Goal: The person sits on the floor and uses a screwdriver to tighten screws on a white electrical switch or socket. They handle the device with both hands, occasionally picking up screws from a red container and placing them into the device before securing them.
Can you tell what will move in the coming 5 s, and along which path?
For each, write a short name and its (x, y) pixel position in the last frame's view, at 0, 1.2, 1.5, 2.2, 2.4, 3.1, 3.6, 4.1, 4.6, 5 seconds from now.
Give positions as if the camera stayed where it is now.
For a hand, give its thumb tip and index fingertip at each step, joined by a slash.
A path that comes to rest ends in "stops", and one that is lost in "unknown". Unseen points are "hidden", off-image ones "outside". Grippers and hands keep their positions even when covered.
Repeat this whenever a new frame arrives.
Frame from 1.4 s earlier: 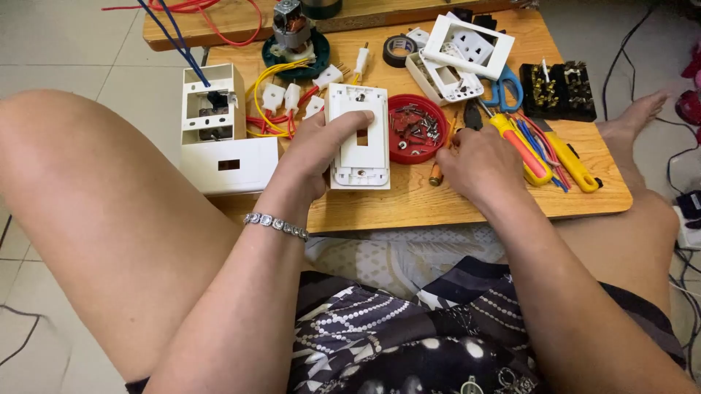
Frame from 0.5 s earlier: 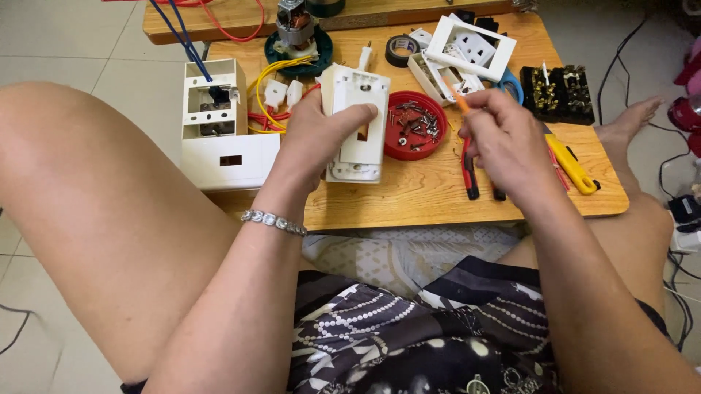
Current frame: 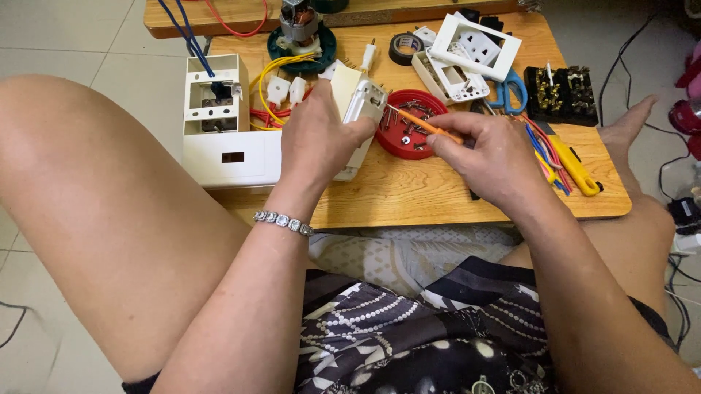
thin orange screwdriver: (435, 130) (425, 135) (425, 150) (421, 155) (420, 157) (417, 153) (420, 159) (419, 153) (425, 158) (427, 155)
small metal screw: (376, 101) (382, 110) (382, 115) stops
right hand: (438, 146)/(431, 129) (435, 147)/(427, 144) (420, 165)/(429, 147) (431, 156)/(423, 164) (418, 169)/(424, 155) (427, 156)/(413, 164) (429, 151)/(417, 163) (423, 153)/(423, 154) (425, 168)/(430, 153) (427, 172)/(433, 154)

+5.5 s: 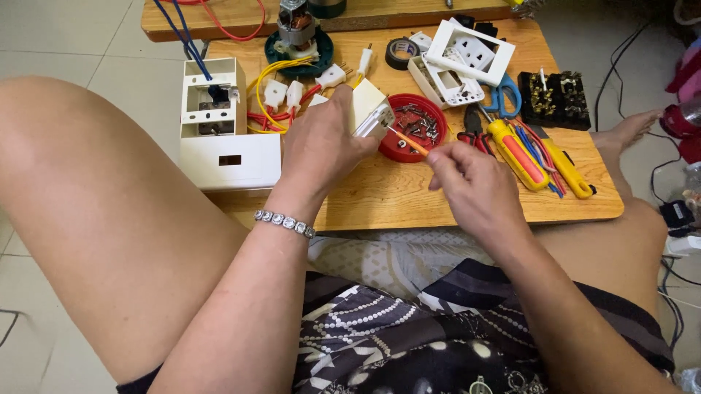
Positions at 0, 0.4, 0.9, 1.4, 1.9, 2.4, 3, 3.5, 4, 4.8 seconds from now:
right hand: (432, 160)/(425, 161) (428, 164)/(427, 157) (438, 154)/(432, 159) (434, 151)/(428, 165) (438, 146)/(420, 163) (430, 162)/(424, 153) (427, 161)/(426, 160) (436, 147)/(423, 170) stops

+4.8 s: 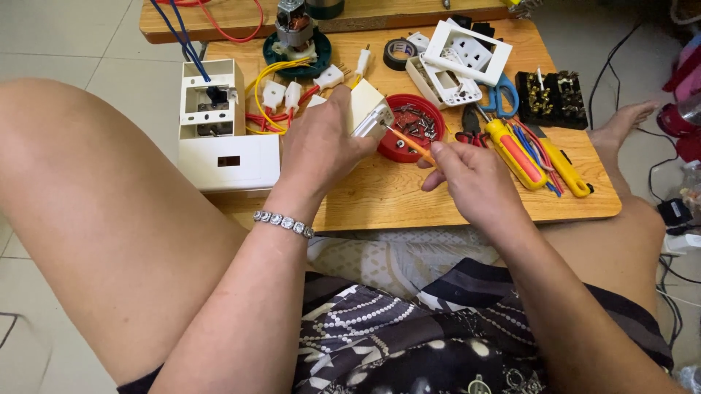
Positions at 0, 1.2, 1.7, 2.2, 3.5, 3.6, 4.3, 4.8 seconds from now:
white switch box with red switch: (361, 123) (360, 123) (363, 124) (365, 124) (370, 132) (369, 130) (384, 130) (389, 132)
thin orange screwdriver: (424, 153) (421, 151) (423, 153) (426, 160) (431, 165) (431, 160) (438, 145) (440, 146)
small metal screw: (382, 123) (382, 121) (384, 122) (386, 121) (391, 129) (390, 124) (378, 89) (384, 91)
left hand: (367, 145)/(351, 110) (370, 142)/(350, 111) (375, 144)/(350, 110) (379, 143)/(353, 112) (377, 150)/(357, 118) (381, 141)/(357, 113) (395, 103)/(383, 111) (400, 106)/(385, 110)
right hand: (438, 146)/(422, 170) (424, 160)/(416, 155) (427, 163)/(415, 143) (433, 146)/(418, 147) (432, 151)/(423, 154) (431, 146)/(419, 146) (419, 132)/(411, 144) (418, 136)/(414, 143)

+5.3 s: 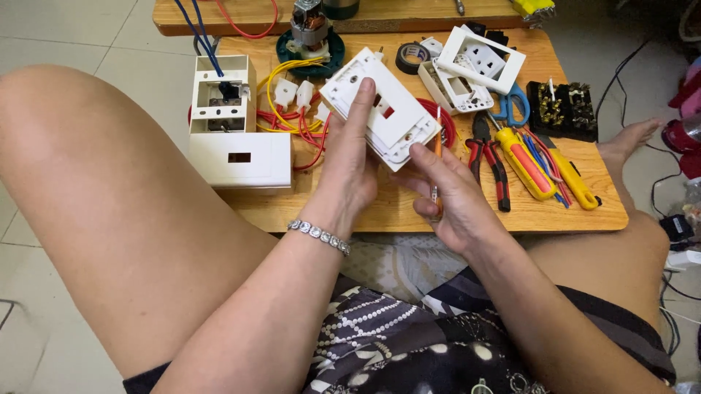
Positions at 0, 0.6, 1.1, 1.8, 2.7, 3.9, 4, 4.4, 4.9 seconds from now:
white switch box with red switch: (380, 109) (430, 125) (406, 149) (406, 142) (360, 139) (377, 150) (378, 147) (392, 148) (386, 142)
thin orange screwdriver: (437, 155) (481, 148) (468, 142) (450, 138) (474, 133) (436, 135) (443, 132) (448, 107) (446, 109)
small metal screw: (353, 80) (393, 129) (391, 187) (404, 183) (372, 170) (384, 184) (385, 181) (390, 187) (380, 186)
left hand: (371, 79)/(361, 94) (384, 81)/(372, 108) (430, 140)/(397, 116) (427, 125)/(403, 118) (382, 114)/(350, 122) (399, 135)/(370, 135) (399, 132)/(370, 132) (423, 141)/(394, 129) (414, 149)/(385, 121)
right hand: (416, 140)/(409, 143) (470, 106)/(465, 116) (454, 115)/(444, 125) (423, 140)/(421, 125) (446, 148)/(451, 142) (427, 150)/(427, 143) (428, 146)/(428, 139) (418, 119)/(423, 111) (414, 118)/(420, 113)

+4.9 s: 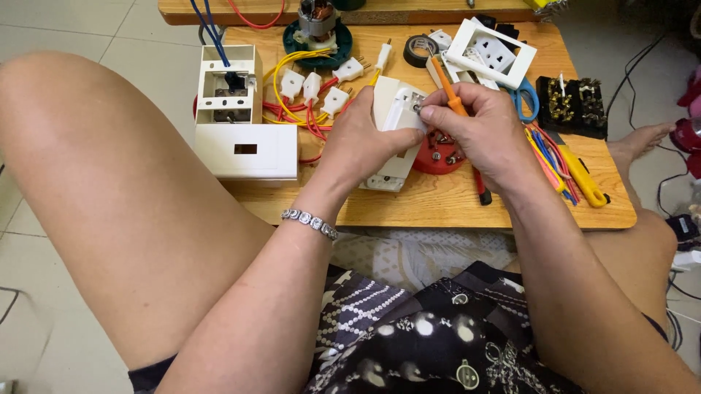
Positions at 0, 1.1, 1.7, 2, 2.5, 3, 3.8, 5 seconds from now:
white switch box with red switch: (392, 135) (372, 118) (377, 117) (379, 116) (380, 115) (380, 116) (381, 117) (390, 119)
thin orange screwdriver: (455, 102) (454, 124) (447, 133) (448, 135) (447, 136) (440, 142) (448, 148) (441, 112)
silver screw: (417, 107) (396, 94) (403, 104) (404, 105) (404, 106) (404, 109) (404, 114) (412, 120)
left hand: (421, 142)/(391, 113) (403, 124)/(369, 100) (394, 131)/(365, 93) (391, 132)/(362, 95) (392, 131)/(367, 94) (390, 134)/(371, 85) (389, 138)/(373, 99) (385, 137)/(381, 103)
right hand: (422, 111)/(428, 105) (445, 139)/(446, 114) (451, 150)/(448, 130) (453, 146)/(444, 130) (453, 146)/(445, 130) (440, 150)/(434, 138) (441, 156)/(433, 135) (419, 122)/(420, 123)

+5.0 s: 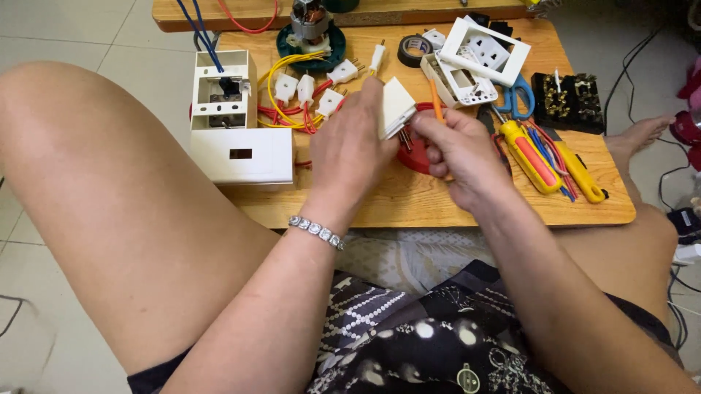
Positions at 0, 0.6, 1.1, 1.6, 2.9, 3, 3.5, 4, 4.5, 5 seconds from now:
white switch box with red switch: (388, 120) (374, 111) (380, 131) (382, 131) (383, 135) (383, 135) (386, 134) (399, 146) stops
thin orange screwdriver: (438, 112) (473, 119) (481, 122) (497, 112) (463, 128) (457, 129) (468, 112) (467, 106) (453, 109) (459, 103)
small metal screw: hidden hidden (380, 178) (383, 177) (382, 180) (382, 180) (390, 175) (395, 188) stops
silver screw: hidden hidden hidden hidden hidden hidden (438, 123) (432, 117) (422, 116) (423, 114)
left hand: (383, 139)/(378, 104) (394, 108)/(355, 88) (399, 127)/(367, 114) (404, 129)/(370, 110) (407, 131)/(369, 112) (408, 132)/(369, 112) (415, 128)/(375, 111) (425, 142)/(392, 119) (432, 150)/(397, 122) (431, 151)/(397, 121)
right hand: (416, 122)/(418, 123) (459, 130)/(462, 127) (469, 133)/(470, 123) (476, 128)/(478, 123) (453, 141)/(453, 132) (446, 142)/(447, 134) (444, 123)/(451, 116) (434, 124)/(445, 105) (424, 125)/(433, 115) (425, 117)/(431, 111)

